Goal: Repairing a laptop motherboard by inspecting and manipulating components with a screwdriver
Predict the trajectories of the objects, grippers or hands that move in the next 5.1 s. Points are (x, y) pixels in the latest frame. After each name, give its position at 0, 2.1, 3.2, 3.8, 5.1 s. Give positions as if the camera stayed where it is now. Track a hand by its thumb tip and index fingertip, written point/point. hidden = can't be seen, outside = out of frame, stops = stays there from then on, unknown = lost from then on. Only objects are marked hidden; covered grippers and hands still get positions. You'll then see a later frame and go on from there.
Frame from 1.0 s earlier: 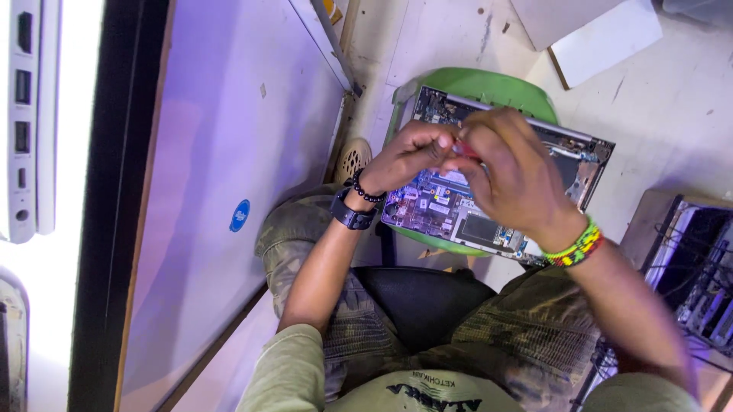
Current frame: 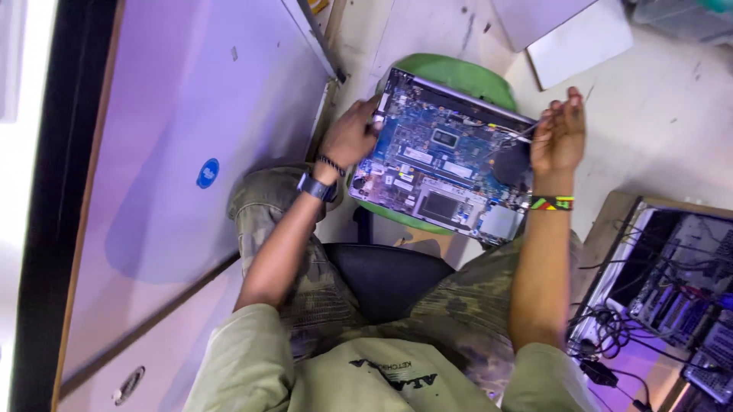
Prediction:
red-handled long screwdriver: (529, 136) (516, 148) (559, 64) (559, 51) (557, 45)
opened laptop with exposed blue motherboard: (447, 158) (462, 156) stops
right hand: (573, 96)/(572, 90) (532, 101)/(526, 81) (604, 43)/(629, 39) (611, 45)/(635, 41) (609, 42)/(626, 35)

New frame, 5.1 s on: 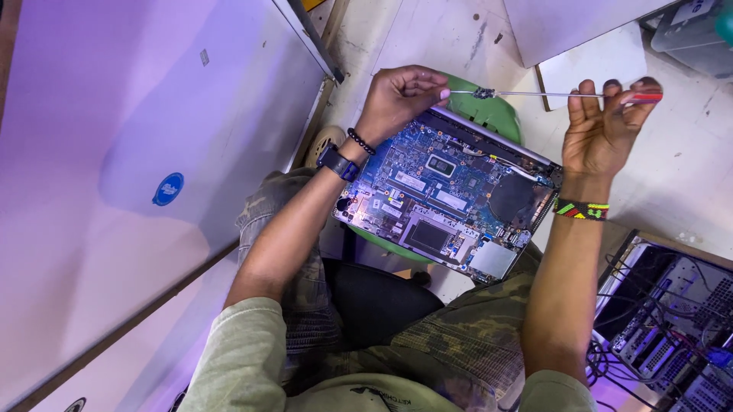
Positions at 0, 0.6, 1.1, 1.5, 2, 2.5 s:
red-handled long screwdriver: (558, 94) (561, 115) (509, 146) (490, 169) (445, 138) (423, 134)
opened laptop with exposed blue motherboard: (451, 192) (451, 192) (441, 185) (435, 185) stops
left hand: (447, 96)/(448, 82) (426, 98)/(421, 23) (390, 121)/(393, 92) (370, 137)/(385, 106) (382, 129)/(381, 123) (380, 132)/(368, 135)
right hand: (614, 95)/(633, 89) (630, 120)/(637, 106) (515, 125)/(524, 125) (524, 187)/(477, 171) (443, 129)/(463, 116) (426, 130)/(437, 116)

